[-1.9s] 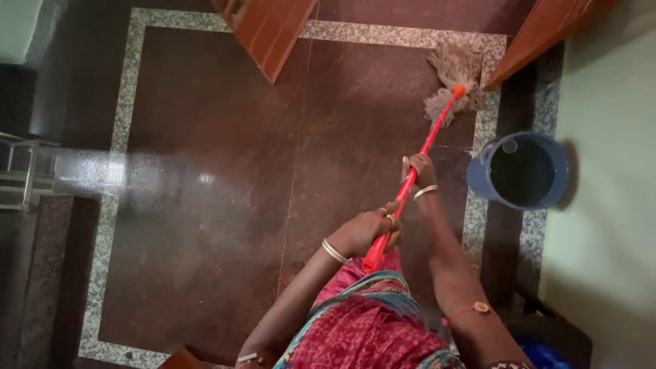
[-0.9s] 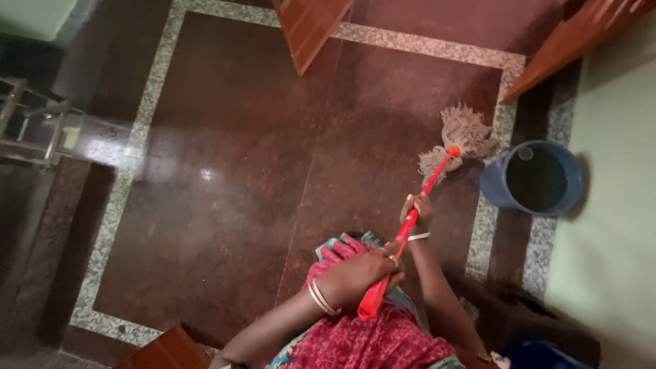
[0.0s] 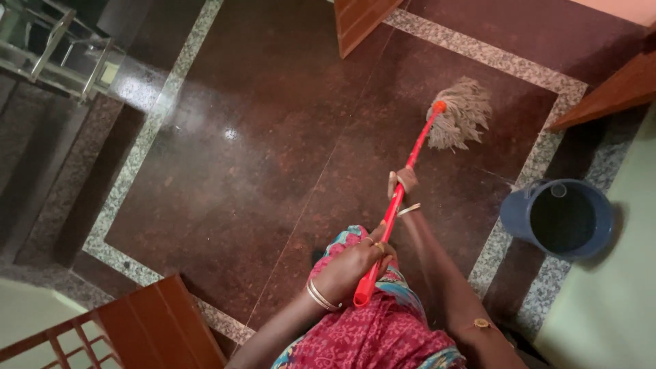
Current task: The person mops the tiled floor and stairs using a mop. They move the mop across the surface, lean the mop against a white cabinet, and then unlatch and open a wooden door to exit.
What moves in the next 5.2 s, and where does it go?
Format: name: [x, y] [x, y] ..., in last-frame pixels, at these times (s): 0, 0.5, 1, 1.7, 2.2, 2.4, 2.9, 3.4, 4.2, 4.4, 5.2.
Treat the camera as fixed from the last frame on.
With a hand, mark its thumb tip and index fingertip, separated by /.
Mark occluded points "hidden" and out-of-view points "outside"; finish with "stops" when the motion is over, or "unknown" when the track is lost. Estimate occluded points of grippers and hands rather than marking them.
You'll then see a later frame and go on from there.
string mop with red handle: [416, 152] [351, 172] [292, 222] [299, 283] [355, 270] [380, 255] [426, 242] [448, 281] [361, 363] [357, 364] [362, 345]
left hand: [388, 264]/[386, 263] [328, 301]/[329, 296] [256, 350]/[260, 346] outside outside outside [392, 363]/[395, 355] outside outside outside outside
right hand: [393, 171]/[397, 184] [339, 194]/[345, 204] [288, 236]/[299, 244] [290, 287]/[303, 293] [336, 274]/[347, 284] [356, 260]/[366, 270] [398, 241]/[403, 252] [421, 265]/[423, 279] [355, 334]/[357, 346] [358, 341]/[360, 352] [351, 343]/[353, 353]

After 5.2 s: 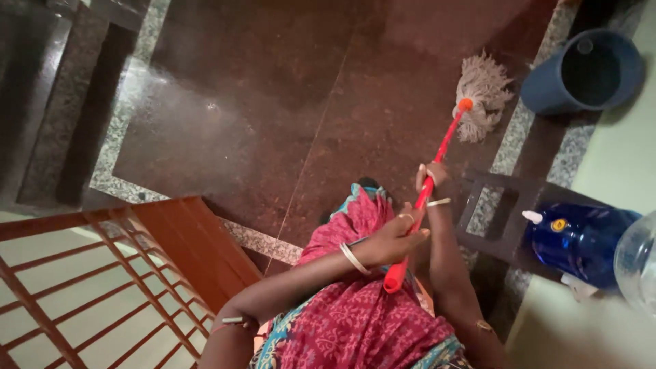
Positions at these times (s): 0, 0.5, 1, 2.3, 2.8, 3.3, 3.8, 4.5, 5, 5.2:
string mop with red handle: [444, 146] [427, 147] [369, 135] [398, 199] [440, 217] [416, 252] [343, 283] [269, 257] [231, 208] [226, 199]
left hand: [427, 235]/[424, 232] [400, 226]/[401, 214] [370, 229]/[370, 215] [440, 301]/[430, 284] [459, 313]/[451, 301] [412, 344]/[408, 311] outside/[342, 345] [296, 356]/[286, 322] [274, 289]/[259, 267] [265, 278]/[253, 257]
right hand: [422, 168]/[424, 179] [404, 163]/[407, 176] [357, 159]/[363, 171] [389, 218]/[399, 226] [425, 232]/[432, 243] [395, 259]/[403, 271] [330, 288]/[340, 300] [271, 266]/[282, 273] [241, 231]/[253, 232] [238, 223]/[251, 223]

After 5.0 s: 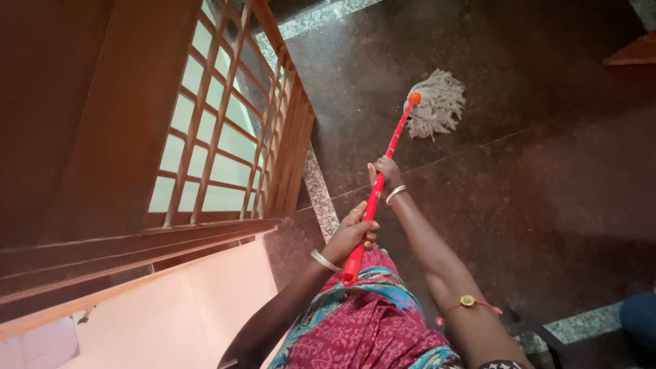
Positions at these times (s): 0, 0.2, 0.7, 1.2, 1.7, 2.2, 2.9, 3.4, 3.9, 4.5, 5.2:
string mop with red handle: [394, 142] [392, 133] [361, 144] [317, 191] [307, 239] [362, 247] [435, 273] [472, 290] [505, 316] [481, 357] outside
left hand: [374, 225]/[369, 199] [373, 211]/[371, 189] [350, 225]/[348, 206] [301, 278]/[305, 257] [276, 341]/[287, 310] [340, 358]/[346, 322] outside/[409, 336] outside/[440, 359] outside outside outside
right hand: [369, 164]/[375, 174] [367, 158]/[374, 167] [343, 174]/[354, 180] [307, 221]/[318, 224] [297, 260]/[309, 265] [342, 264]/[349, 275] [405, 274]/[408, 290] [443, 283]/[442, 297] [482, 304]/[475, 315] [466, 340]/[455, 342] [366, 345]/[361, 350]

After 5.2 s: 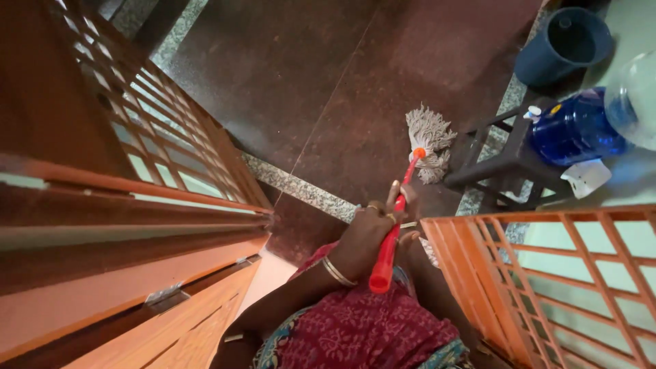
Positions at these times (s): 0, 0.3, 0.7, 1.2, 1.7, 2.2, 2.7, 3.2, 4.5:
string mop with red handle: [408, 176] [398, 193] [386, 194] [345, 200] [300, 201] [254, 194] [231, 194] [232, 208] [310, 311]
left hand: [410, 239]/[402, 222] [393, 267]/[395, 261] [360, 252]/[370, 262] [317, 279]/[320, 276] [286, 282]/[297, 276] [268, 272]/[264, 263] [265, 256]/[260, 249] [285, 265]/[275, 263] outside
right hand: [393, 190]/[394, 199] [379, 205]/[384, 212] [367, 210]/[374, 216] [331, 212]/[341, 222] [291, 223]/[303, 228] [260, 222]/[274, 222] [251, 225]/[256, 222] [254, 233]/[259, 228] [318, 312]/[330, 310]

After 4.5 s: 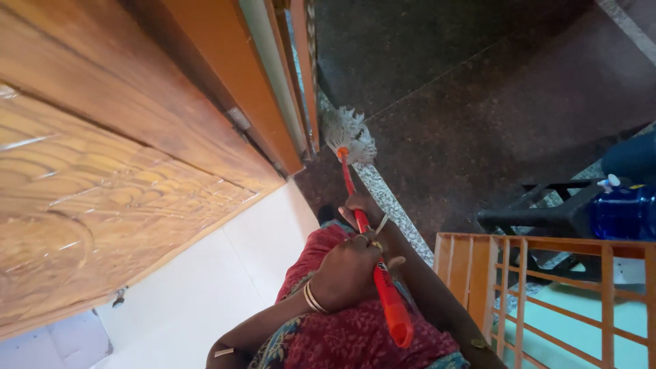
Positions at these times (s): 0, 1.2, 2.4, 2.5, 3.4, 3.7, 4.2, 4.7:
string mop with red handle: [350, 186] [291, 207] [303, 224] [314, 225] [358, 275] [335, 290] [254, 277] [193, 264]
left hand: [400, 268]/[374, 260] [271, 304]/[276, 269] [266, 334]/[273, 289] [276, 334]/[283, 288] outside/[314, 330] outside/[280, 346] outside/[191, 334] outside/[130, 334]
right hand: [341, 208]/[351, 214] [291, 225]/[295, 232] [291, 240]/[299, 250] [301, 243]/[306, 252] [340, 279]/[339, 294] [318, 290]/[316, 303] [247, 276]/[248, 292] [189, 269]/[194, 283]

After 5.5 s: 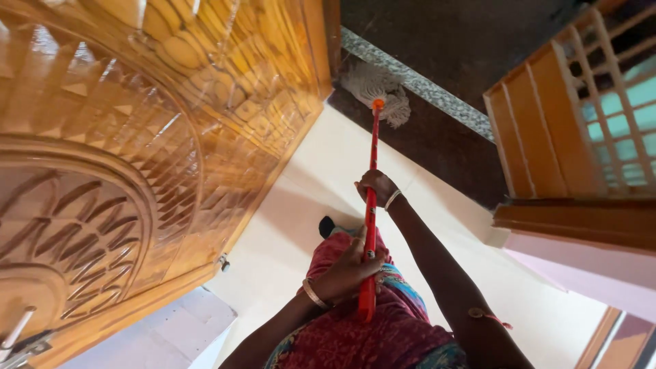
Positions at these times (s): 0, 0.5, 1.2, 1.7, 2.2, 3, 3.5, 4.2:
string mop with red handle: [373, 157] [433, 185] [463, 229] [406, 246] [327, 239] [252, 249] [246, 281] [327, 311]
left hand: [383, 258]/[366, 220] [427, 290]/[414, 244] [433, 333]/[427, 283] [346, 342]/[357, 294] [269, 343]/[284, 300] outside/[219, 330] outside outside
right hand: [356, 185]/[368, 193] [408, 204]/[416, 215] [434, 237]/[440, 250] [380, 248]/[385, 262] [312, 242]/[318, 255] [250, 262]/[261, 270] [244, 297]/[257, 300] [310, 317]/[323, 325]

